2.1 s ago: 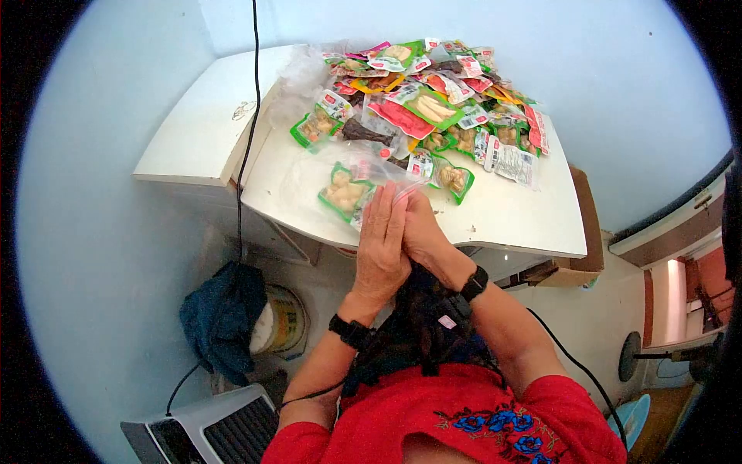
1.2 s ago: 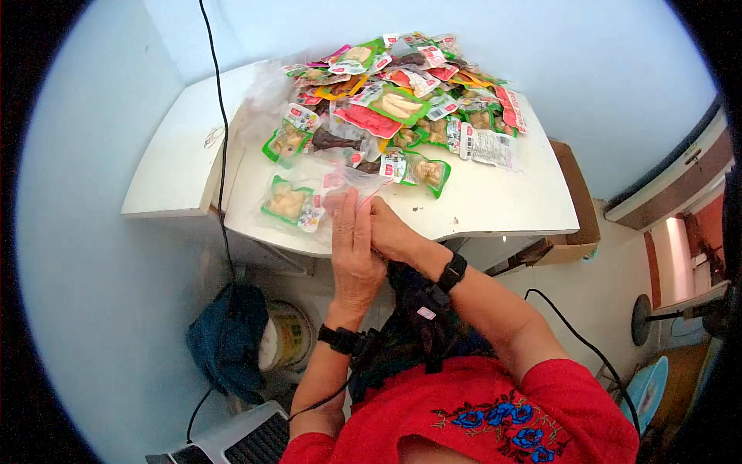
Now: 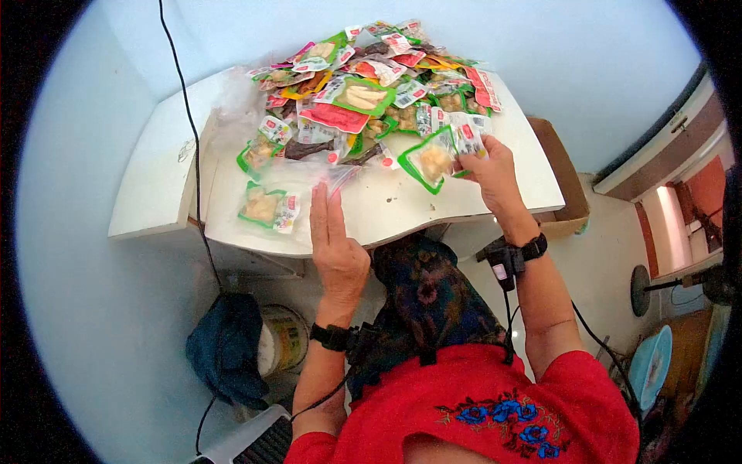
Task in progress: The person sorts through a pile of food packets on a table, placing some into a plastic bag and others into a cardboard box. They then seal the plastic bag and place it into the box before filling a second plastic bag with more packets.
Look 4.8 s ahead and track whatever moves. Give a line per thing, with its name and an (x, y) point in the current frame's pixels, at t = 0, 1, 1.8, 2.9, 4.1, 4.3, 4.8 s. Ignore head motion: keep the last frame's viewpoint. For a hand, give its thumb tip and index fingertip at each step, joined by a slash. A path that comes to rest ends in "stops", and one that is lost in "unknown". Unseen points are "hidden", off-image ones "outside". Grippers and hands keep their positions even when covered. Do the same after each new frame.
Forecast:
green-edged snack packet: (268, 208) (261, 212) (263, 212) (253, 214) (264, 215) stops
green-edged snack packet: (441, 154) (418, 197) (433, 184) (289, 184) stops
clear packet with dark drumstick: (361, 158) (361, 158) (361, 158) (361, 158) (352, 167) (365, 175) (427, 193)
left hand: (337, 237)/(332, 187) (334, 235)/(332, 188) (338, 231)/(335, 188) (336, 236)/(327, 194) (329, 256)/(334, 209) (329, 256)/(331, 207) (342, 247)/(344, 188)
right hand: (460, 155)/(460, 142) (456, 216)/(425, 204) (443, 203)/(438, 190) (317, 192)/(305, 196) (370, 165)/(391, 157) (399, 159)/(405, 161) (462, 189)/(462, 180)

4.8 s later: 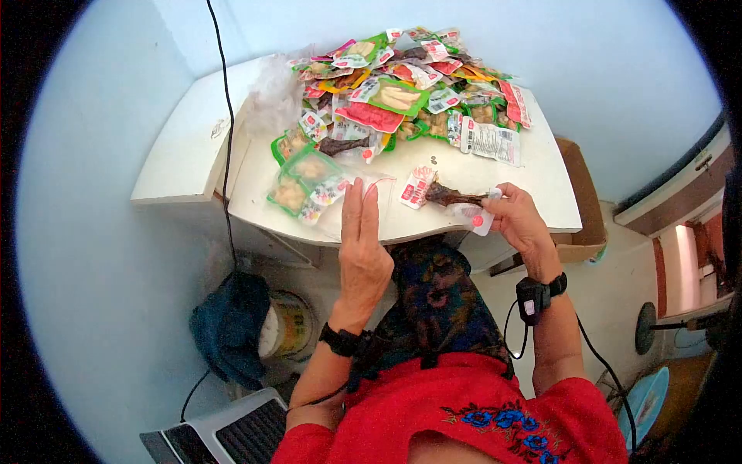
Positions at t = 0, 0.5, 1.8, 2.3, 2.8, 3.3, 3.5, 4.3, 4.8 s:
clear zip plastic bag: (320, 189) (314, 189) (322, 191) (320, 196) (317, 197) (309, 201) (304, 196) (305, 192) (307, 190)
clear packet with dark drumstick: (450, 198) (419, 229) (300, 201) (300, 202) (297, 204) (293, 204) (291, 204) stops
white and magenta snack packet: (490, 142) (490, 142) (490, 142) (485, 138) (496, 166) (419, 238) (404, 228) (323, 187) (321, 176)
left hand: (363, 239)/(372, 184) (375, 234)/(371, 185) (359, 241)/(359, 193) (359, 246)/(365, 191) (361, 241)/(366, 190) (362, 235)/(368, 186) (368, 237)/(371, 188) (364, 238)/(372, 191) (372, 237)/(372, 195)
right hand: (484, 199)/(484, 191) (457, 232)/(449, 213) (356, 216)/(354, 212) (490, 154)/(499, 125) (506, 179)/(511, 168) (432, 235)/(427, 234) (412, 220)/(402, 216) (355, 187)/(336, 189) (365, 175)/(339, 179)

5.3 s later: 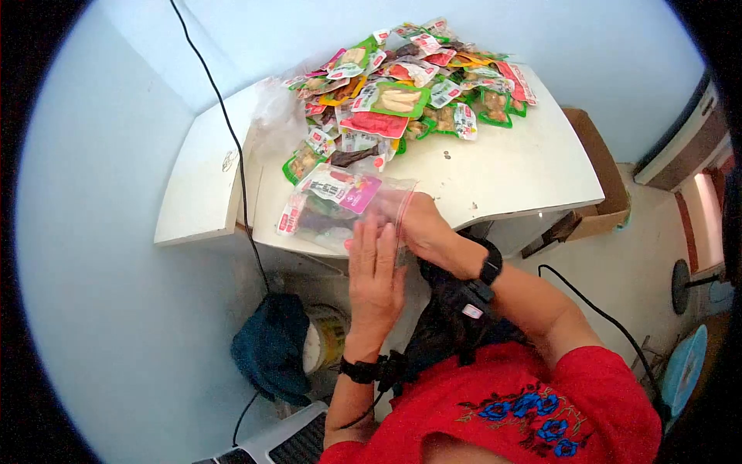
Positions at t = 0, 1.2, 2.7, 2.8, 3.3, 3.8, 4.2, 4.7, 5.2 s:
clear zip plastic bag: (343, 209) (467, 256) (542, 281) (539, 286) (507, 291) (526, 294) (541, 288) (507, 285) (500, 297)
left hand: (397, 268)/(389, 224) (358, 264)/(382, 247) (515, 278)/(519, 271) (517, 280)/(521, 274) (455, 290)/(450, 282) (511, 300)/(504, 273) (525, 297)/(523, 295) (494, 260)/(489, 267) (500, 271)/(500, 268)
right hand: (377, 196)/(372, 204) (517, 214)/(511, 210) (555, 260)/(554, 252) (552, 270)/(549, 250) (549, 269)/(542, 267) (541, 276)/(536, 275) (537, 305)/(528, 263) (523, 319)/(513, 304) (516, 313)/(510, 278)

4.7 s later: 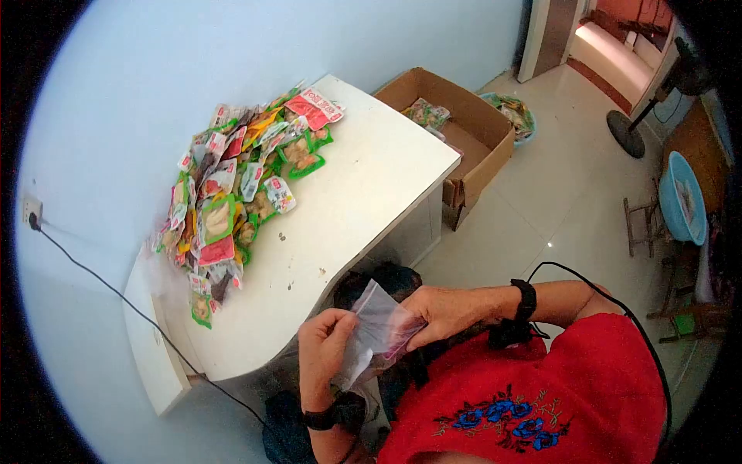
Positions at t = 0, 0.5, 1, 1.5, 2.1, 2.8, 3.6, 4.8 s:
clear zip plastic bag: (378, 332) (387, 339) (447, 172) (444, 118) (456, 140) (453, 139) hidden hidden
left hand: (350, 319)/(354, 324) (374, 316)/(374, 312) (334, 261)/(339, 268) (338, 237)/(331, 243) (337, 242)/(331, 247) (337, 239)/(331, 245) (339, 234)/(329, 242) (183, 290)/(182, 295)
right hand: (414, 353)/(394, 345) (418, 339)/(385, 318) (476, 166)/(466, 155) (461, 118)/(462, 123) (471, 137)/(476, 141) (470, 132)/(473, 137) (452, 141)/(458, 131) (353, 197)/(350, 186)

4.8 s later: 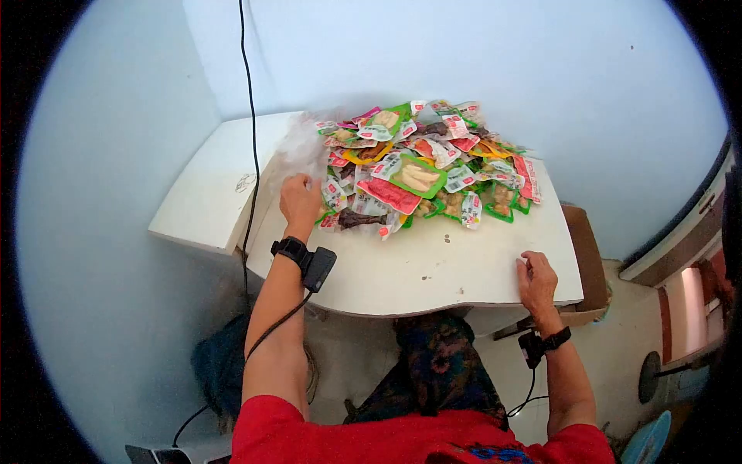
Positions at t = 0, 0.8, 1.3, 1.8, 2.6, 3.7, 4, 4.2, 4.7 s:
clear zip plastic bag: (299, 160) (343, 149) (448, 243) (463, 286) (445, 287) (411, 299) (404, 297) (402, 295) (423, 283)
left hand: (316, 182)/(308, 184) (274, 140)/(294, 136) (350, 223)/(377, 219) (384, 285)/(390, 269) (372, 289)/(381, 286) (466, 344)/(455, 326) (461, 337)/(451, 322) (454, 331)/(449, 320) (403, 314)/(402, 312)
right hand: (520, 264)/(525, 256) (521, 263)/(526, 256) (494, 266)/(483, 257) (513, 274)/(499, 284) (497, 290)/(489, 297) (449, 302)/(455, 313) (442, 305)/(447, 312) (445, 310)/(447, 312) (445, 319)/(450, 318)

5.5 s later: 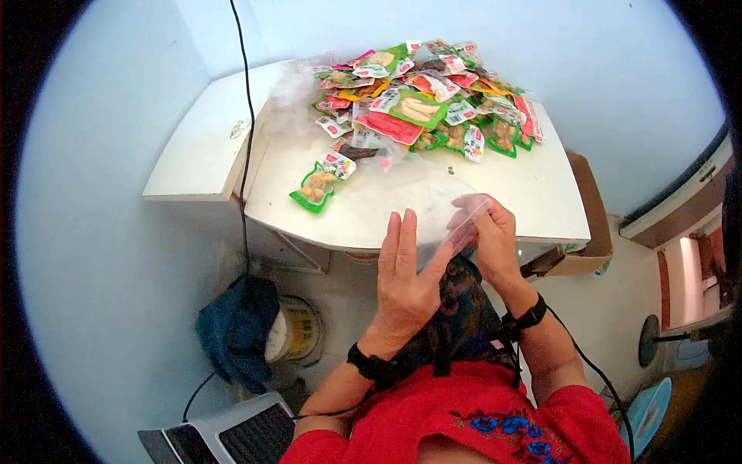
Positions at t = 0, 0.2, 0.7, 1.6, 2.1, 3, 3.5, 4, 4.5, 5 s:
clear zip plastic bag: (420, 206) (413, 204) (363, 215) (283, 220) (343, 204) (330, 195) (352, 191) (338, 202) (341, 196) (339, 195)
green-edged snack packet: (321, 182) (321, 182) (321, 182) (366, 203) (461, 211) (419, 213) (355, 191) (324, 204) (317, 200) (318, 200)
left hand: (435, 260)/(448, 239) (425, 266)/(442, 246) (355, 266)/(359, 237) (285, 270)/(281, 217) (367, 222)/(373, 184) (378, 227)/(373, 186) (396, 240)/(401, 198) (386, 237)/(390, 199) (378, 229)/(378, 195) (380, 219)/(383, 188)
right hand: (472, 200)/(456, 202) (466, 196)/(446, 201) (408, 240)/(389, 227) (394, 192)/(389, 183) (492, 218)/(498, 187) (428, 216)/(423, 209) (383, 204)/(372, 199) (364, 210)/(353, 205) (382, 214)/(372, 214) (435, 109)/(438, 124)

